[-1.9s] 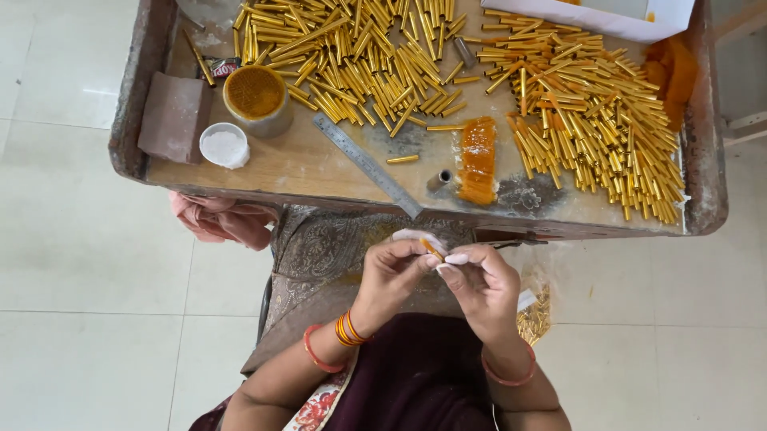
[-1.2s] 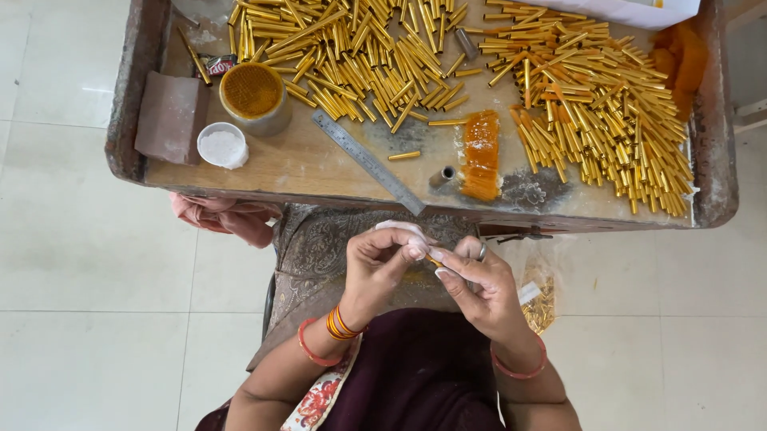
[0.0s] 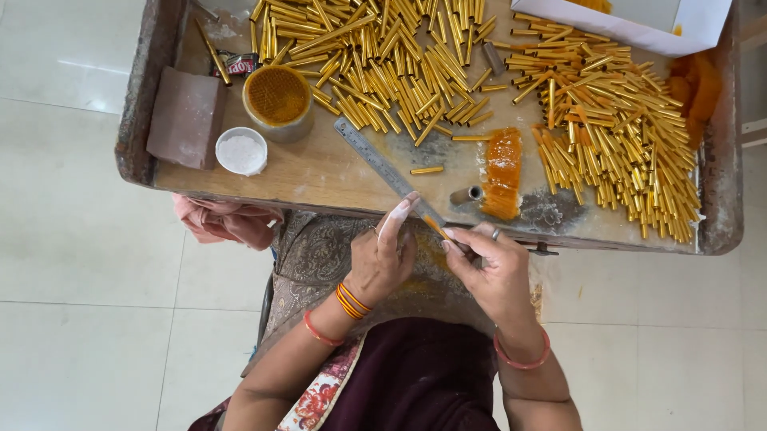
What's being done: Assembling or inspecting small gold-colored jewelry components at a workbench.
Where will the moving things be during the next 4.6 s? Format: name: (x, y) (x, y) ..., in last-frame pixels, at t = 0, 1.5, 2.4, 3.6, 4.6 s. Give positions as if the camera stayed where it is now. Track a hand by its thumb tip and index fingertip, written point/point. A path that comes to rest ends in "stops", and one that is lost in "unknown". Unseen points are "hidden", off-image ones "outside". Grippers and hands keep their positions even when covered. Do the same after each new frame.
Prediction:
gold tube: (437, 229) (463, 265) hidden (550, 140) (550, 140)
gold tube: (427, 170) (427, 170) (456, 155) (500, 269) (462, 242)
left hand: (407, 231)/(401, 201) (452, 251)/(451, 250) (449, 155)/(447, 149) (483, 281)/(502, 275) (456, 252)/(461, 253)
right hand: (445, 247)/(448, 228) (469, 273)/(476, 260) (537, 187)/(545, 178) (526, 180)/(532, 173) (473, 298)/(484, 260)

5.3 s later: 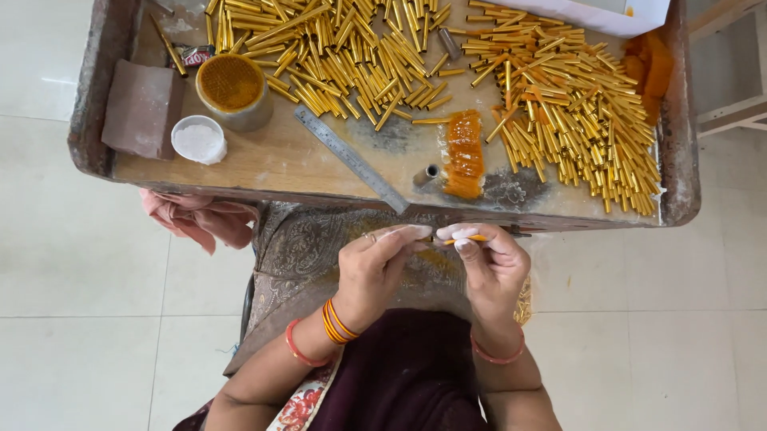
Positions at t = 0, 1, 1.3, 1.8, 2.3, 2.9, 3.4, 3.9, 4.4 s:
gold tube: (425, 238) (420, 233) (421, 231) (424, 247) (463, 246) (458, 244) (434, 239) (440, 247) (440, 246)
small orange film piece: (461, 239) (431, 233) hidden hidden hidden hidden hidden hidden hidden
left hand: (409, 242)/(417, 221) (412, 238)/(411, 229) (413, 236)/(410, 227) (422, 245)/(435, 255) (441, 249)/(447, 233) (441, 254)/(439, 243) (431, 250)/(439, 243) (441, 260)/(449, 248) (438, 260)/(446, 246)
right hand: (462, 239)/(460, 234) (430, 241)/(435, 217) (426, 238)/(434, 213) (449, 192)/(456, 187) (469, 248)/(470, 242) (479, 248)/(485, 242) (449, 243)/(452, 238) stops

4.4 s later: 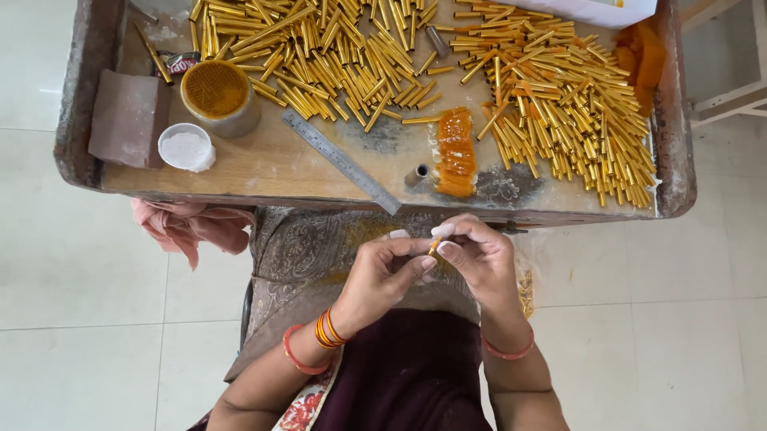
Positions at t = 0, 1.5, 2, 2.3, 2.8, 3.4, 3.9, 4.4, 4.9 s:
gold tube: (434, 247) (428, 249) (421, 253) (440, 244) (426, 248) (442, 208) (458, 235) (441, 234) (455, 199)
left hand: (432, 261)/(439, 246) (427, 258)/(437, 247) (415, 251)/(419, 242) (435, 248)/(435, 239) (350, 250)/(428, 198) (367, 241)/(376, 235) (443, 251)/(434, 236) (425, 243)/(422, 234) (382, 216)/(377, 207)
right hand: (443, 245)/(442, 235) (494, 218)/(492, 220) (468, 203)/(469, 199) (459, 250)/(460, 241) (442, 244)/(440, 237) (442, 199)/(447, 193) (471, 228)/(469, 225) (457, 228)/(459, 226) (470, 195)/(476, 189)

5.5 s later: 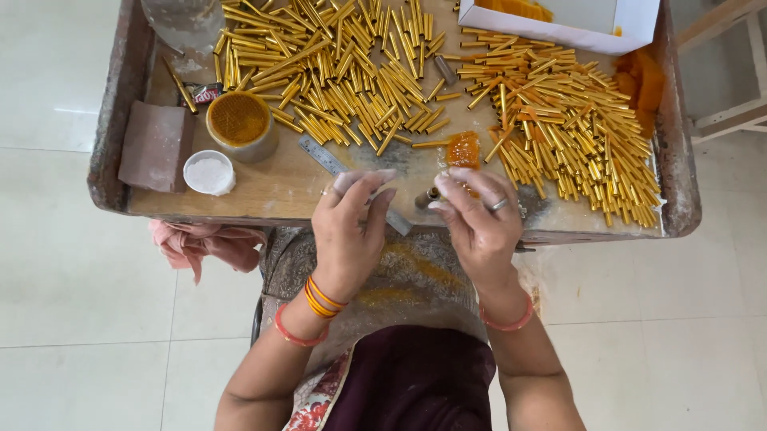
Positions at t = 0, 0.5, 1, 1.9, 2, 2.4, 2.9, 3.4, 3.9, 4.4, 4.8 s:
gold tube: hidden hidden hidden hidden hidden hidden (410, 292) (453, 272) (425, 271) (422, 275) (419, 274)
gold tube: hidden hidden (400, 163) (387, 170) stops
left hand: (388, 190)/(387, 175) (420, 142)/(422, 130) (395, 174)/(397, 158) (395, 194)/(395, 181) (396, 214)/(399, 204) (397, 264)/(427, 277) (460, 292)/(470, 262) (441, 287)/(434, 267) (420, 278)/(425, 269) (407, 269)/(409, 261) (405, 263)/(407, 263)
right hand: (430, 202)/(443, 178) (428, 203)/(442, 186) (423, 207)/(435, 186) (416, 203)/(434, 184) (415, 202)/(433, 185) (415, 210)/(429, 178) (430, 285)/(432, 282) (472, 271)/(473, 262) (441, 281)/(450, 276) (424, 287)/(427, 269) (424, 287)/(421, 265)

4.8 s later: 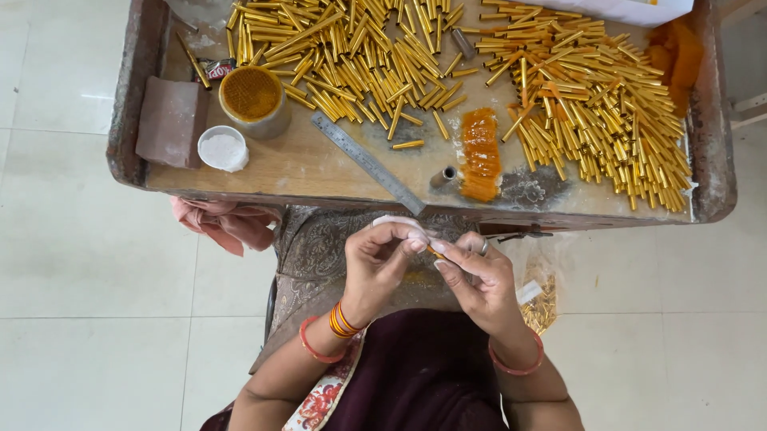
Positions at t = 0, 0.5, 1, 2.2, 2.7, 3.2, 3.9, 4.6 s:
gold tube: (435, 253) (418, 231) (421, 212) (444, 214) hidden hidden hidden hidden
gold tube: (407, 145) (407, 145) (407, 145) (407, 145) (420, 139) (477, 232) (420, 212) (443, 228)
thin dark metal rod: hidden (452, 244) (450, 233) (486, 230) hidden hidden (516, 185) hidden
left hand: (421, 241)/(423, 241) (402, 232)/(386, 196) (401, 222)/(382, 191) (386, 212)/(370, 183) (416, 143)/(410, 136) (466, 240)/(474, 203) (415, 238)/(426, 222) (436, 236)/(442, 238)
right hand: (439, 266)/(437, 244) (428, 243)/(430, 226) (433, 230)/(431, 213) (458, 227)/(460, 208) (498, 173)/(504, 163) (493, 171)/(497, 161) (493, 187)/(503, 174) (447, 273)/(454, 233)

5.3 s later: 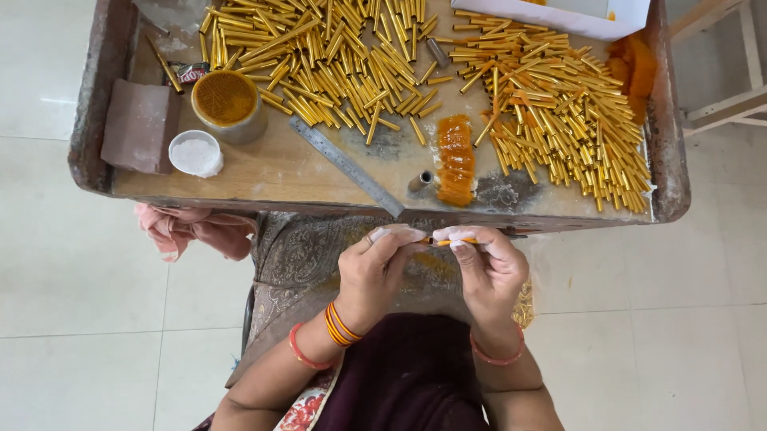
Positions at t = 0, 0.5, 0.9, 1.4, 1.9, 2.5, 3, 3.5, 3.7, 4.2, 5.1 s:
gold tube: (425, 241) (422, 241) (419, 240) (440, 240) (459, 239) (454, 216) hidden hidden hidden hidden hidden
gold tube: hidden hidden hidden hidden hidden hidden hidden hidden hidden (393, 161) (375, 142)
left hand: (414, 244)/(415, 235) (413, 244)/(415, 236) (415, 240)/(412, 230) (395, 244)/(400, 235) (445, 255)/(436, 239) (421, 243)/(418, 233) (400, 159)/(404, 141) (399, 141)/(403, 126) (398, 140)/(408, 119) (404, 182)/(409, 163) (417, 264)/(439, 271)
right hand: (456, 240)/(455, 235) (433, 242)/(438, 232) (431, 242)/(433, 224) (446, 198)/(452, 192) (470, 235)/(468, 230) (468, 216)/(474, 209) (432, 186)/(447, 161) (423, 191)/(441, 171) (421, 194)/(439, 173) (424, 197)/(440, 176) (418, 198)/(434, 166)

